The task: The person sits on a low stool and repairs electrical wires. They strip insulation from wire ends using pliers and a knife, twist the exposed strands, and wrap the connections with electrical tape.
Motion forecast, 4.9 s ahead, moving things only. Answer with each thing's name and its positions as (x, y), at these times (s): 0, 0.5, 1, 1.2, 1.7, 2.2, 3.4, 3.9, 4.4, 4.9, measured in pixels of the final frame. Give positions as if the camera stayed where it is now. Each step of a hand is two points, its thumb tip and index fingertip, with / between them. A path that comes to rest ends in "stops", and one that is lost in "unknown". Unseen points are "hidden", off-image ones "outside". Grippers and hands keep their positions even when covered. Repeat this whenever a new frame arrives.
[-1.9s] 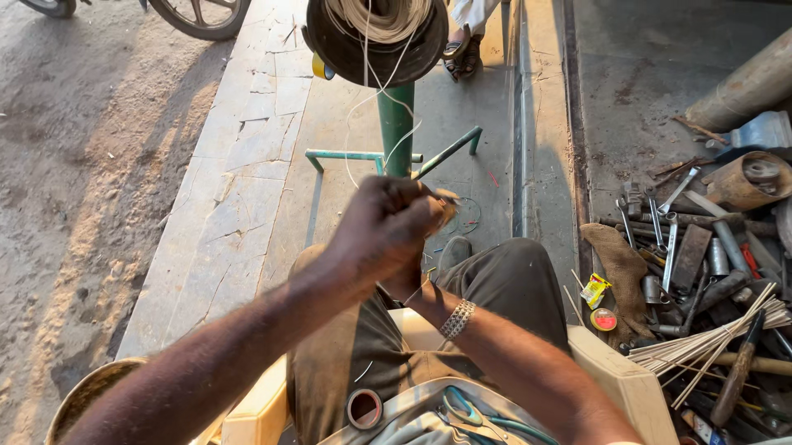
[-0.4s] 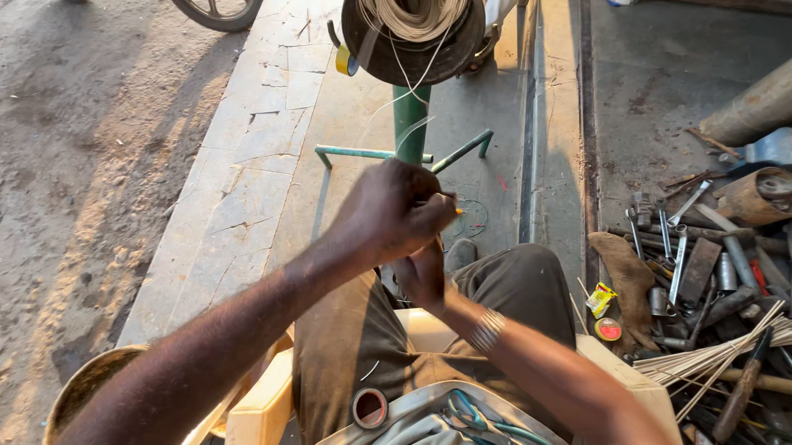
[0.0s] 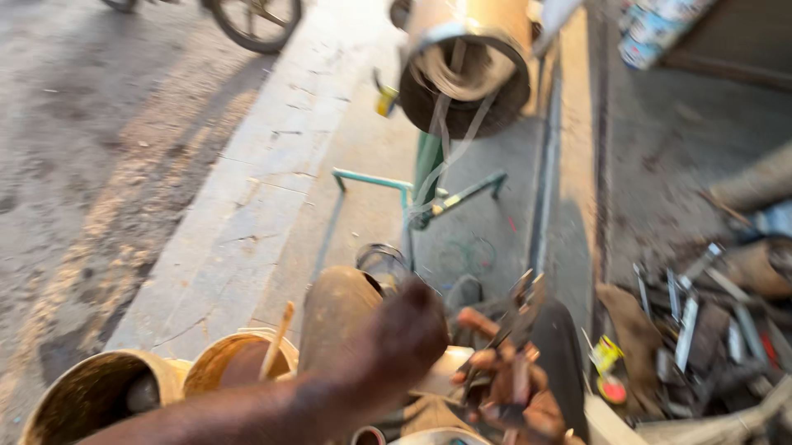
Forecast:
red-handled pliers: (514, 336) (500, 322) (621, 241) (615, 227) (471, 361) (479, 351) (467, 347) (465, 348) (469, 343) (457, 299)
white lead wire: (464, 148) (464, 148) (536, 196) (550, 206) (549, 214) (566, 210) (572, 216) (569, 210) (577, 210) (554, 220)
black cable with coloured leads: (451, 271) (419, 314) (386, 278) (363, 272) (353, 283) (359, 279) (349, 274) stops
left hand: (411, 354)/(409, 342) (422, 382)/(426, 317) (437, 321)/(451, 311) (412, 308)/(423, 299) (422, 309)/(419, 304) (431, 313)/(429, 301) (427, 311)/(419, 297) (427, 308)/(417, 297) (427, 309)/(418, 309) (396, 296)/(403, 298)
right hand: (494, 416)/(478, 366) (510, 412)/(462, 344) (609, 351)/(600, 292) (604, 319)/(603, 278) (479, 421)/(471, 371) (471, 395)/(477, 384) (473, 385)/(460, 366) (460, 388)/(457, 379) (468, 379)/(474, 371) (456, 321)/(448, 295)

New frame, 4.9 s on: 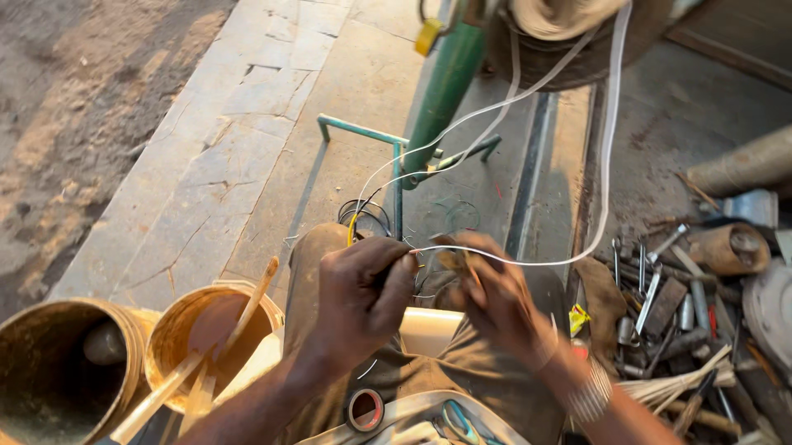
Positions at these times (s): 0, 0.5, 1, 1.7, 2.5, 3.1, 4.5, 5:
red-handled pliers: (464, 266) (456, 310) (451, 243) (458, 302) (487, 278) hidden (474, 428) (474, 428)
black tape roll with red core: (365, 409) (365, 409) (365, 409) (365, 409) (365, 409) (365, 409) (429, 331) (456, 302)
white lead wire: (606, 192) (623, 177) (601, 179) (617, 162) (605, 179) (584, 185) (589, 187) (592, 171)
black cable with coloured leads: (353, 231) (346, 230) (409, 321) (354, 228) (363, 226) (382, 244) (374, 227) (369, 241)
left hand: (407, 260)/(413, 263) (428, 270)/(421, 259) (426, 268)/(414, 290) (431, 268)/(423, 254) (420, 255)/(430, 263) (444, 283)/(424, 300) (427, 285)/(441, 276) (437, 295)/(443, 278)
right hand: (460, 289)/(456, 261) (452, 350)/(448, 337) (436, 228)/(458, 223) (450, 342)/(449, 319) (493, 305)/(486, 278) outside/(521, 420) (423, 367)/(414, 318) (448, 333)/(449, 275)

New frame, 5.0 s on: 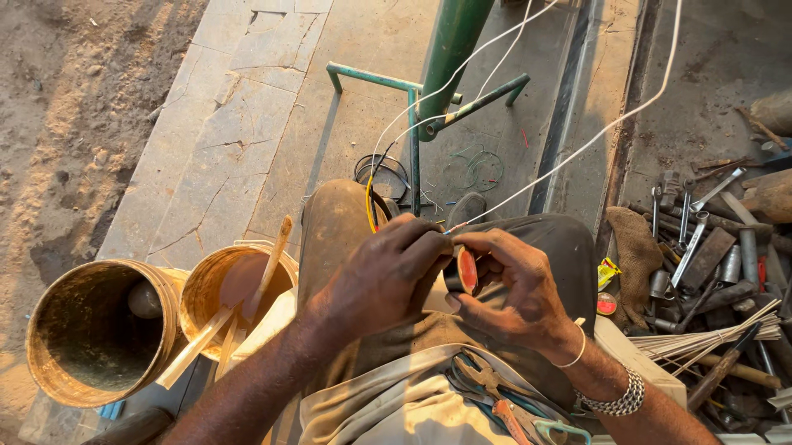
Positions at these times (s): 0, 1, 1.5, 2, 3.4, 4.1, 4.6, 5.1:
black tape roll with red core: (462, 271) (449, 226) (445, 243) (458, 256) (440, 296) (432, 231) (472, 295) (463, 254)
white lead wire: (619, 121) (653, 105) (651, 98) (677, 94) (622, 91) (604, 91) (627, 107) (614, 85)
black cable with coloured leads: (371, 208) (363, 198) (361, 195) (368, 190) (366, 202) (355, 220) (375, 202) (349, 192)
left hand: (444, 263)/(450, 245) (422, 243)/(436, 233) (422, 239)/(437, 220) (438, 241)/(440, 230) (428, 256)/(437, 250) (435, 270)/(442, 250) (443, 257)/(443, 250) (428, 243)/(428, 231)
right hand: (457, 301)/(458, 242) (453, 257)/(456, 202) (450, 265)/(448, 206) (463, 278)/(512, 236) (469, 263)/(461, 242) (448, 223)/(445, 198) (475, 294)/(483, 254) (463, 247)/(461, 205)

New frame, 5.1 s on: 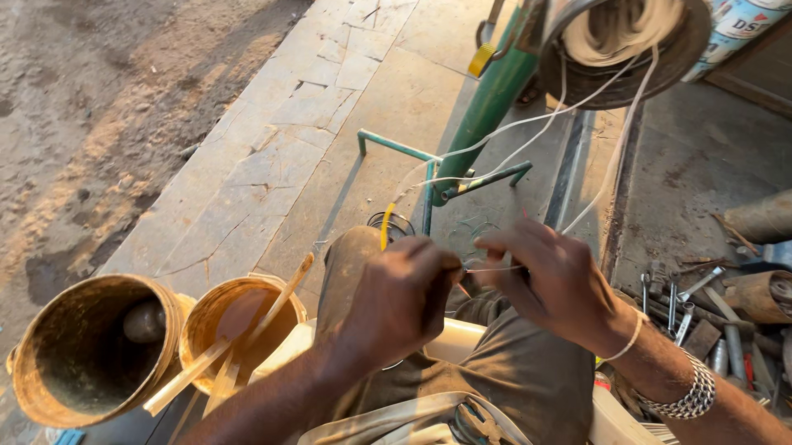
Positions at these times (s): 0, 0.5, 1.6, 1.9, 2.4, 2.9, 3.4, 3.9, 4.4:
black tape roll with red core: (492, 278) (488, 244) (476, 239) (485, 302) (502, 304) (519, 305) (495, 306) (468, 280) (518, 333)
white lead wire: (613, 167) (609, 161) (607, 174) (610, 187) (599, 157) (624, 183) (607, 178) (592, 160) (602, 217)
black cable with coloured leads: (387, 227) (395, 232) (388, 240) (409, 231) (379, 245) (407, 242) (400, 236) (389, 260) (435, 258)
left hand: (450, 279)/(451, 269) (447, 289)/(453, 276) (449, 298)/(466, 267) (458, 285)/(460, 283) (448, 305)/(468, 280) (464, 305)/(471, 301) (464, 289)/(471, 282) (462, 315)/(472, 292) (483, 317)/(490, 310)
right hand: (482, 285)/(483, 249) (478, 279)/(493, 220) (471, 257)/(473, 222) (479, 308)/(477, 306) (476, 259)/(473, 232) (497, 319)/(506, 272) (483, 326)/(483, 281) (475, 256)/(493, 252) (526, 358)/(520, 323)

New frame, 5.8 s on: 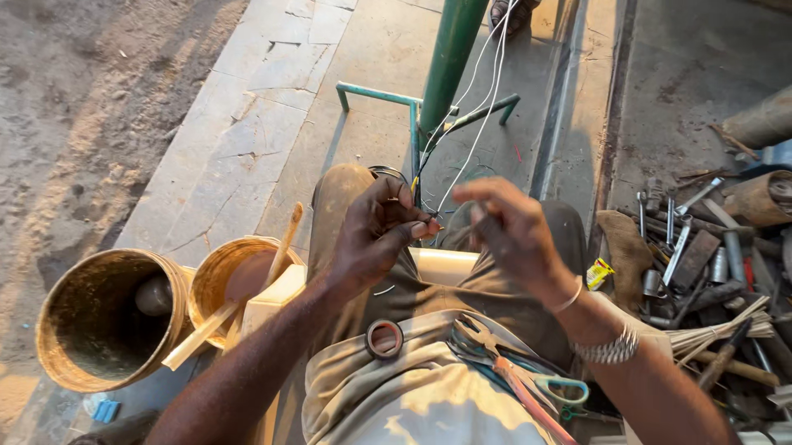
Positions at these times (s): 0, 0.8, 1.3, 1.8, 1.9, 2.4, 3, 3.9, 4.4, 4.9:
red-handled pliers: (505, 366) (505, 366) (505, 366) (505, 366) (505, 366) (510, 341) (504, 322) (611, 329) (565, 325) (568, 320)
white lead wire: (485, 124) (529, 118) (511, 81) (488, 125) (483, 144) (466, 151) (458, 142) hidden hidden hidden
black cable with coloured leads: (416, 192) (410, 192) (401, 180) (406, 191) (407, 193) (407, 181) (403, 180) (392, 205) (379, 204) (365, 203)
left hand: (422, 227)/(409, 207) (423, 219)/(419, 183) (439, 223)/(423, 186) (433, 225)/(418, 179) (423, 224)/(410, 178) (421, 216)/(415, 186) (414, 208)/(411, 191) (395, 208)/(395, 194) unknown
right hand: (463, 225)/(450, 216) (449, 222)/(433, 218) (443, 203)/(446, 209) (446, 217)/(464, 217) (475, 260)/(492, 247) (519, 380)/(511, 322) (525, 354)/(509, 316) (598, 337)/(600, 325) (549, 335)/(559, 330) (571, 317)/(575, 320)

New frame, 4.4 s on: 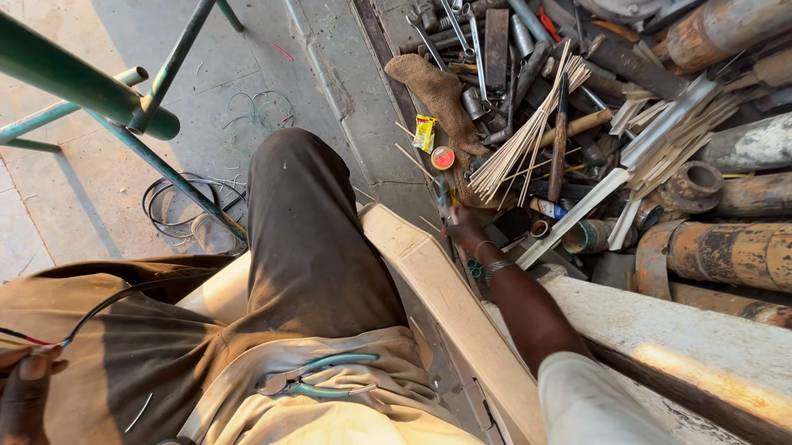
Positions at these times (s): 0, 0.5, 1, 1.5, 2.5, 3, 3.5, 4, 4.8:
black cable with coloured leads: (61, 339) (46, 350) (50, 341) (51, 320) (125, 278) (76, 252) stops
teal-handled wire cutters: (312, 377) (312, 377) (269, 362) hidden hidden hidden hidden hidden hidden
right hand: (442, 229)/(449, 215) (446, 202)/(453, 199) (319, 387)/(252, 376) (321, 420)/(272, 370) (82, 233)/(70, 201) (186, 238)/(146, 183) (155, 242)/(99, 196) (56, 444)/(16, 431) (149, 384)/(138, 381)

